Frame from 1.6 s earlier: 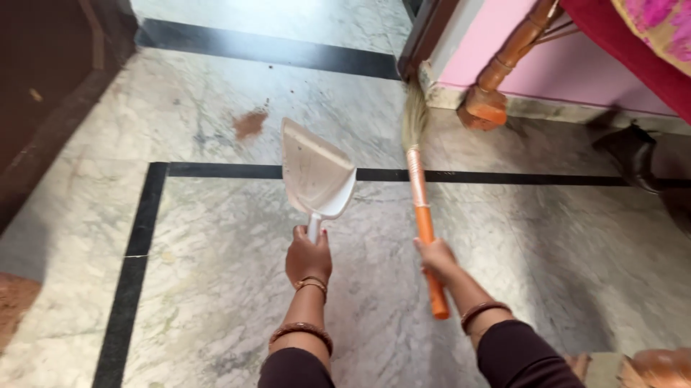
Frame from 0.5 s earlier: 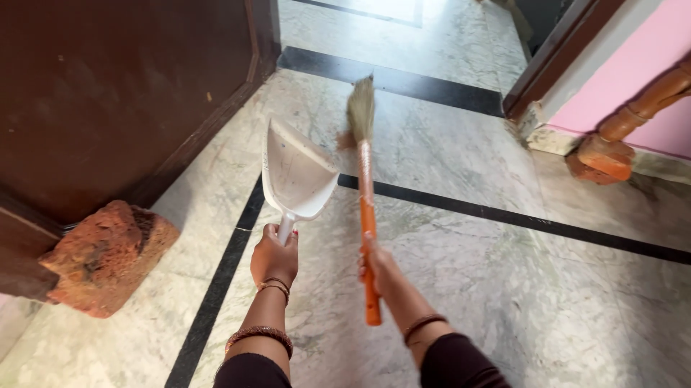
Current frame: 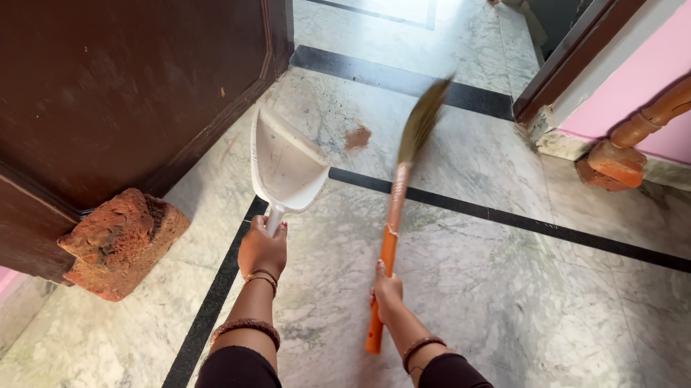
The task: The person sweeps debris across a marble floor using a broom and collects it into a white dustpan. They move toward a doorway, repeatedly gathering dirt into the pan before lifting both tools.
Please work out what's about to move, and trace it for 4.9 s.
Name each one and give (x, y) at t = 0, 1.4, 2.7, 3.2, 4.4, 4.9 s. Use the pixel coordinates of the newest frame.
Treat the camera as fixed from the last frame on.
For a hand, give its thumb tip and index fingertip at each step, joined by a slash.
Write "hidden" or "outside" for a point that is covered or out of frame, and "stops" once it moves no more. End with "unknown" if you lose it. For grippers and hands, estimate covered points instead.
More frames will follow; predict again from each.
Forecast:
white plastic dustpan: (286, 168) (277, 179) (215, 163) (232, 157) (257, 146) (304, 169)
grass broom with orange handle: (395, 210) (392, 190) (345, 190) (320, 183) (308, 223) (386, 185)
left hand: (284, 224)/(270, 225) (272, 232)/(259, 234) (227, 218)/(219, 226) (241, 209)/(232, 217) (250, 210)/(240, 214) (293, 223)/(283, 223)
right hand: (379, 259)/(376, 278) (396, 257)/(399, 267) (397, 229)/(411, 231) (345, 215)/(348, 232) (371, 269)/(381, 267) (418, 229)/(428, 232)

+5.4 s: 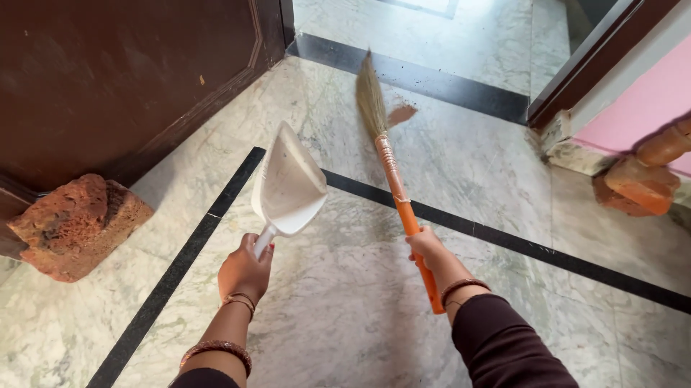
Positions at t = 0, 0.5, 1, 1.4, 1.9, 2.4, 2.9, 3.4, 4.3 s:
white plastic dustpan: (288, 189) (283, 163) (275, 135) (316, 136) (343, 140) (348, 146) (358, 161) (383, 145) (310, 167)
grass broom with orange handle: (394, 181) (370, 176) (340, 218) (415, 213) (371, 247) (407, 228) (390, 229) (362, 193) (368, 221)
left hand: (271, 245)/(260, 242) (267, 224)/(256, 225) (269, 193)/(255, 197) (305, 189)/(295, 195) (335, 187)/(325, 191) (334, 198)/(327, 201) (365, 216)/(355, 215) (392, 223)/(382, 217) (313, 239)/(303, 235)
right hand: (406, 236)/(413, 235) (373, 219)/(376, 239) (399, 254)/(408, 256) (474, 270)/(486, 283) (434, 295)/(450, 300) (454, 296)/(469, 303) (432, 275)/(457, 283) (406, 237)/(404, 251) (394, 272)/(404, 287)

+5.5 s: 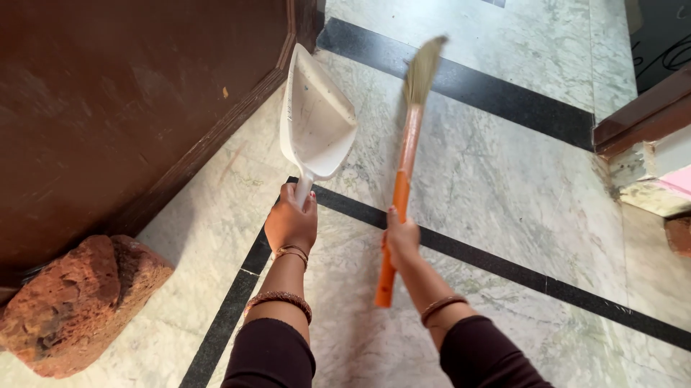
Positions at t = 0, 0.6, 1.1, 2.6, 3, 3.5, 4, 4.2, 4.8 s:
white plastic dustpan: (316, 119) (294, 81) (266, 53) (312, 88) (336, 43) (373, 36) (429, 64) (418, 77) (426, 110)
grass broom with orange handle: (405, 170) (398, 158) (400, 125) (487, 106) (459, 122) (507, 116) (545, 147) (520, 172) (509, 160)
left hand: (311, 194)/(299, 192) (293, 157)/(281, 156) (271, 131)/(259, 131) (297, 156)/(283, 155) (308, 114)/(290, 112) (346, 104)/(331, 101) (403, 121)/(387, 120) (410, 128)/(394, 130) (434, 162)/(420, 166)
right hand: (392, 206)/(391, 221) (386, 203)/(386, 219) (378, 180)/(374, 193) (446, 155)/(454, 155) (407, 159)/(419, 162) (457, 164)/(470, 164) (505, 199)/(519, 196) (494, 227)/(507, 221) (495, 209)/(506, 204)

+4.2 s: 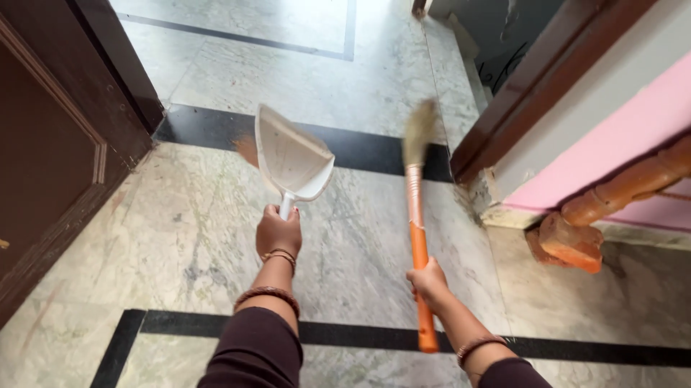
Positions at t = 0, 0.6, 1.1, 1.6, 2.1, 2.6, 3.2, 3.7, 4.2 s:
white plastic dustpan: (292, 158) (310, 184) (332, 161) (242, 173) (253, 171) (200, 176) (215, 168) (194, 169) (184, 169)
grass broom with orange handle: (416, 216) (404, 206) (382, 207) (345, 196) (317, 207) (315, 190) (339, 194) (397, 202) (317, 195)
left hand: (297, 206)/(284, 211) (330, 232)/(320, 238) (333, 214)/(322, 216) (251, 232)/(240, 236) (260, 228)/(249, 232) (223, 236)/(213, 241) (226, 235)/(215, 235) (201, 241)/(189, 244) (197, 241)/(188, 245)
right hand: (408, 274)/(419, 264) (405, 256)/(414, 247) (354, 259)/(365, 257) (335, 255)/(344, 243) (320, 280)/(328, 274) (333, 237)/(345, 243) (376, 245)/(387, 251) (442, 246)/(461, 257) (361, 231)/(377, 240)

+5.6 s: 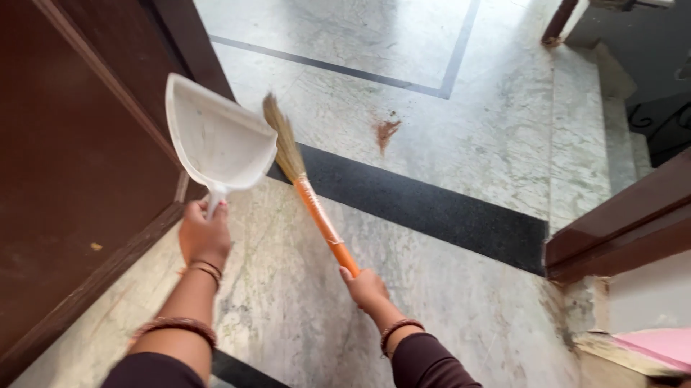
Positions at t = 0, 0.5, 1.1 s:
white plastic dustpan: (219, 140) (266, 117) (401, 132)
grass broom with orange handle: (318, 216) (323, 228) (439, 227)
left hand: (216, 203)/(206, 209) (271, 173)/(261, 181) (398, 188)/(387, 193)
right hand: (340, 268)/(354, 286) (372, 276)/(387, 286) (485, 273)/(508, 287)

